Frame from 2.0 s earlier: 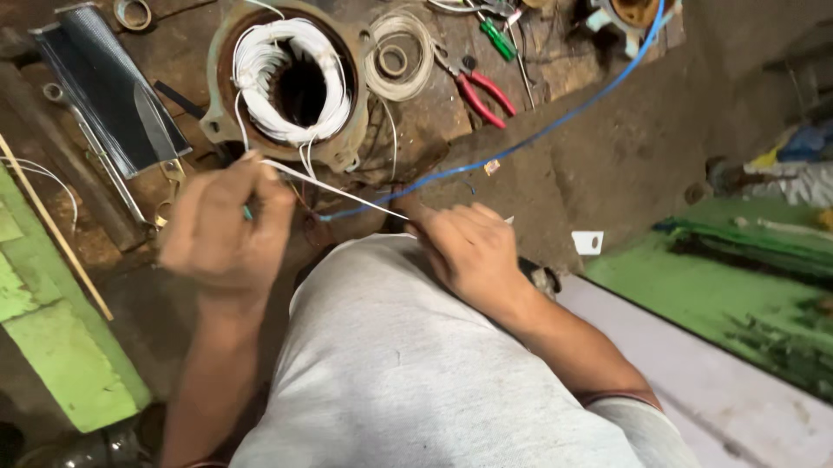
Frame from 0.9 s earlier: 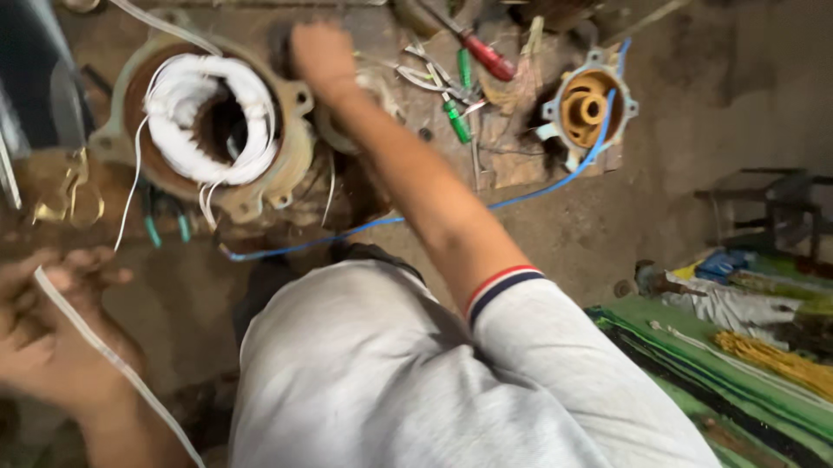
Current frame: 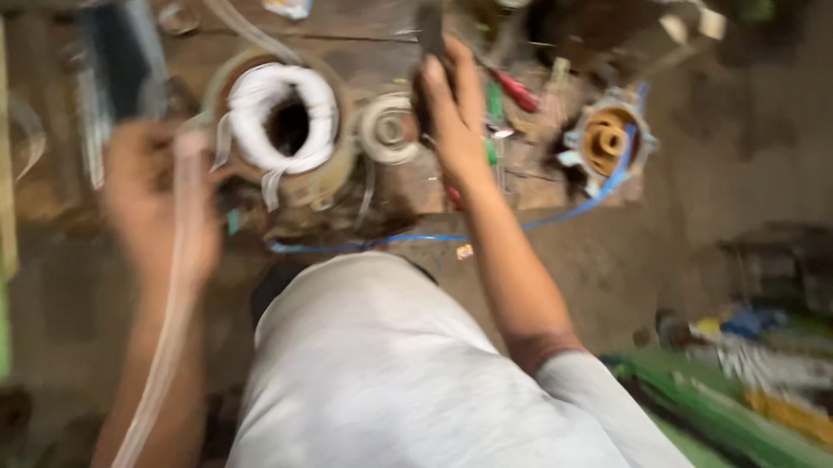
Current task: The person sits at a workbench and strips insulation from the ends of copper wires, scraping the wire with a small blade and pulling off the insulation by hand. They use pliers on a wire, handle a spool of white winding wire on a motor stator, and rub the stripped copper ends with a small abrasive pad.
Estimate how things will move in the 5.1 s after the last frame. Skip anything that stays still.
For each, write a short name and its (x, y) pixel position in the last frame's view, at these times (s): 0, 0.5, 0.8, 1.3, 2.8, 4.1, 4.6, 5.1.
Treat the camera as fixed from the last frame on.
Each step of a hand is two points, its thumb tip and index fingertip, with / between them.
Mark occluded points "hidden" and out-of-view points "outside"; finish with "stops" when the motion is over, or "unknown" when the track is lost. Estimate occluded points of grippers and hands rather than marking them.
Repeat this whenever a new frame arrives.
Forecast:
white insulated copper lead wire: (186, 175) (306, 202) (308, 209) (374, 239) (338, 284) (366, 304) (344, 264) (359, 307)
small dark knife blade: (427, 65) (318, 178) (310, 180) (438, 257) (302, 254) (584, 361) (348, 293) (453, 355)
left hand: (192, 151)/(178, 140) (264, 181)/(263, 157) (255, 194)/(251, 181) (278, 242)/(267, 240) (273, 248)/(259, 246) (280, 279)/(265, 267) (279, 269)/(260, 257) (283, 285)/(263, 271)
right hand: (419, 65)/(422, 33) (310, 208)/(307, 138) (287, 209)/(290, 162) (434, 270)/(447, 231) (282, 293)/(291, 241) (556, 383)/(563, 330) (337, 324)/(343, 267) (425, 368)/(434, 334)

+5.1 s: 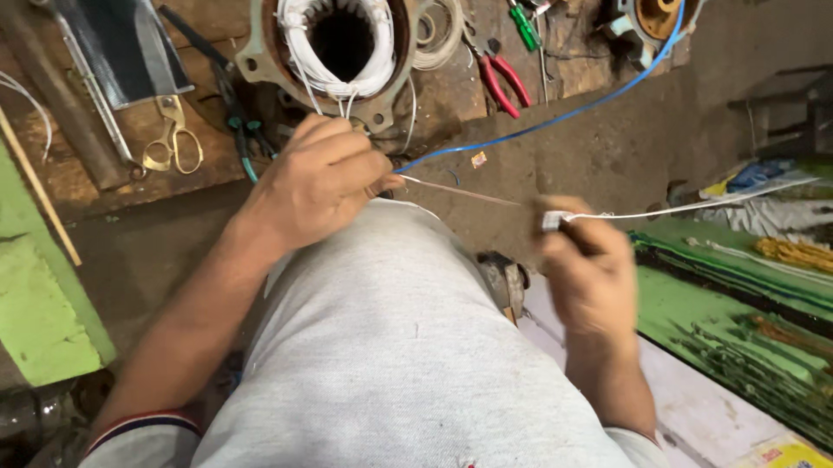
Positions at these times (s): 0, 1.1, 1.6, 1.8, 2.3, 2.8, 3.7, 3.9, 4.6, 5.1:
white insulated copper lead wire: (475, 195) (471, 172) (471, 176) (479, 182) (493, 184) (528, 199) (472, 206) (469, 201) (473, 215) (471, 146)
small dark knife blade: (562, 226) (420, 162) (533, 182) (459, 194) (569, 193) (563, 215) (455, 165) (433, 168) (543, 243) (463, 202)
left hand: (399, 187)/(377, 177) (391, 179)/(367, 169) (393, 180)/(368, 172) (395, 179)/(373, 170) (454, 204)/(447, 171) (521, 213)/(504, 187) (395, 169)/(385, 152) (393, 168)/(385, 147) (410, 192)/(373, 173) (415, 170)/(373, 156)
right hand: (548, 239)/(545, 209) (419, 175)/(406, 132) (524, 187)/(512, 165) (448, 218)/(438, 170) (569, 218)/(548, 171) (564, 237)/(543, 192) (429, 182)/(431, 129) (408, 192)/(412, 144) (527, 262)/(526, 222) (460, 214)/(444, 161)

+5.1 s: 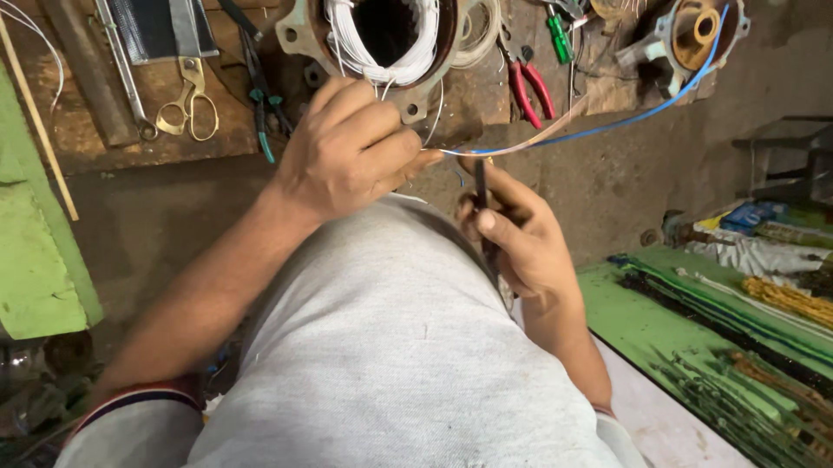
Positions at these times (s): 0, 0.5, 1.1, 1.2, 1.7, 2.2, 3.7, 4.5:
white insulated copper lead wire: (501, 152) (498, 167) (494, 179) (497, 202) (489, 203) (494, 150) (516, 177) (503, 184)
small dark knife blade: (484, 208) (505, 200) (462, 168) (452, 165) (576, 229) (463, 186) (483, 187) (522, 155)
left hand: (443, 170)/(401, 150) (429, 168)/(387, 156) (422, 179)/(386, 162) (421, 184)/(389, 161) (426, 175)/(384, 159) (433, 163)/(394, 154) (443, 172)/(407, 160) (429, 175)/(389, 163)
right hand: (481, 220)/(468, 164) (515, 202)/(516, 163) (433, 191)/(451, 128) (419, 189)/(436, 130) (543, 218)/(545, 179) (469, 190)/(447, 147) (479, 211)/(479, 149) (501, 159)/(495, 119)

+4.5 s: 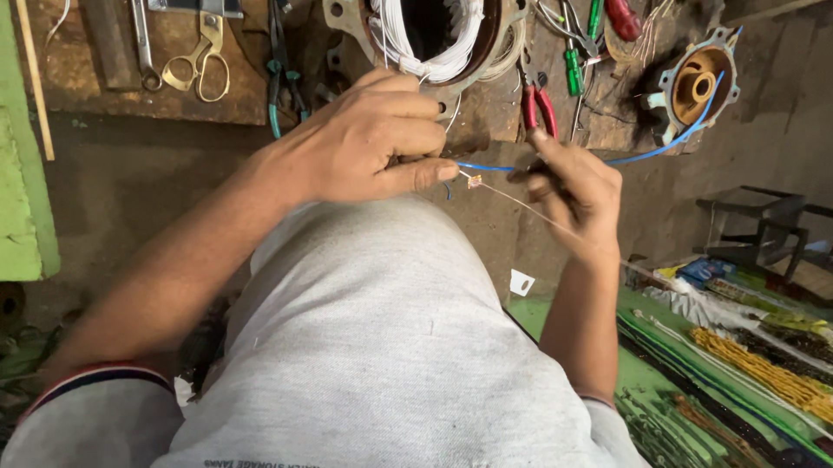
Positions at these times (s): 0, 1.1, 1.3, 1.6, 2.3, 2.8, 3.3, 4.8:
white insulated copper lead wire: (521, 204) (451, 170) (475, 184) (512, 189) (530, 202) (521, 141) (528, 154) (526, 171)
small dark knife blade: (540, 179) (465, 179) (456, 193) (558, 228) (488, 184) (512, 222) (478, 183) (610, 212)
left hand: (449, 183)/(410, 164) (432, 155)/(383, 142) (437, 169)/(391, 149) (440, 169)/(393, 149) (459, 188)/(413, 164) (453, 153)/(415, 138) (459, 162)/(418, 146) (446, 169)/(421, 156)
right hand: (518, 180)/(520, 140) (452, 194)/(452, 149) (458, 200)/(463, 171) (533, 228)/(547, 184) (486, 186)/(478, 140) (507, 228)/(504, 187) (483, 192)/(472, 156) (588, 223)/(589, 180)

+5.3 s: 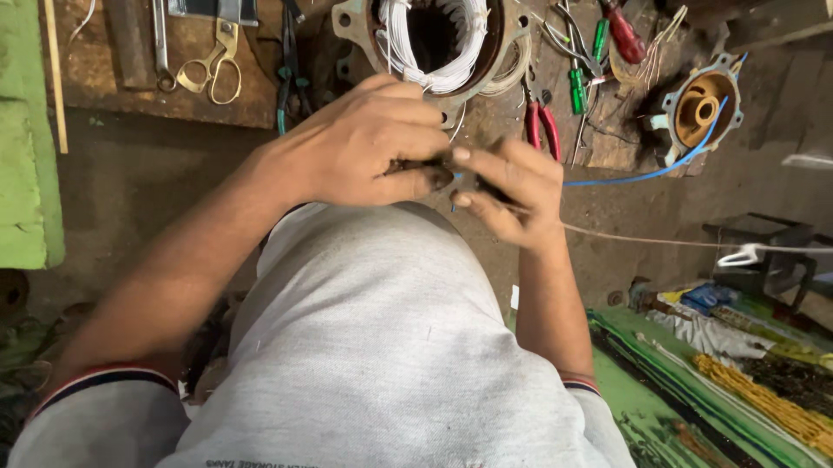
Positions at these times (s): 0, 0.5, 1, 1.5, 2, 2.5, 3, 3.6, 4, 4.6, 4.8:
white insulated copper lead wire: (527, 213) (578, 209) (606, 241) (529, 184) (534, 190) (503, 243) (464, 220) (500, 230) (484, 249) (487, 235) (481, 254)
small dark knife blade: (476, 185) (681, 224) (668, 256) (609, 226) (489, 209) (521, 287) (456, 244) (491, 279) (537, 299) (453, 204) (449, 210)
left hand: (439, 191)/(430, 166) (505, 181)/(516, 161) (567, 226)/(578, 218) (489, 183)/(491, 168) (465, 183)/(470, 169) (449, 202)/(446, 201) (436, 208)/(445, 201) (437, 213)/(440, 203) (434, 219)/(434, 197) (423, 213)/(430, 185) (415, 216)/(423, 192)
right hand: (457, 201)/(467, 154) (662, 242)/(687, 203) (643, 265)/(664, 236) (600, 227)/(613, 196) (497, 215)/(482, 183) (531, 295)/(540, 264) (464, 246)/(462, 212) (483, 293)/(494, 237) (510, 301)/(518, 266) (423, 219)/(454, 173) (428, 224)/(452, 186)

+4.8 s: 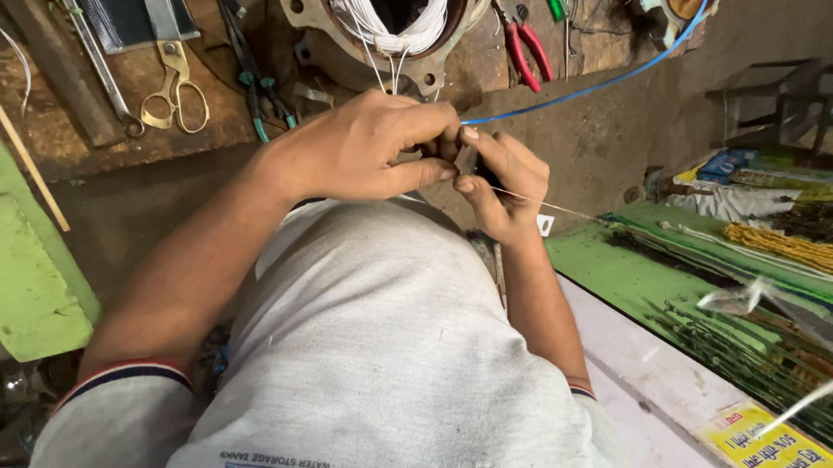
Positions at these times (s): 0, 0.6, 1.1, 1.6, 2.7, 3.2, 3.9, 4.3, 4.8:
white insulated copper lead wire: (518, 195) (482, 179) (516, 198) (506, 162) (462, 153) (517, 190) (531, 188) (524, 145) (567, 147)
small dark knife blade: (472, 160) (503, 195) (641, 204) (494, 152) (479, 172) (624, 234) (721, 249) (483, 186) (743, 175)
left hand: (443, 176)/(445, 150) (445, 174)/(443, 148) (432, 173)/(429, 147) (457, 160)/(445, 133) (444, 157)/(447, 129) (447, 170)/(443, 145) (443, 157)/(433, 134) (457, 152)/(448, 138) (463, 138)/(457, 121)
right hand: (455, 180)/(468, 134) (496, 209)/(490, 170) (613, 223)/(631, 219) (483, 172)/(491, 121) (466, 190)/(468, 147) (593, 227)/(601, 200) (664, 254)/(678, 195) (481, 211)/(478, 161) (709, 182)/(716, 149)

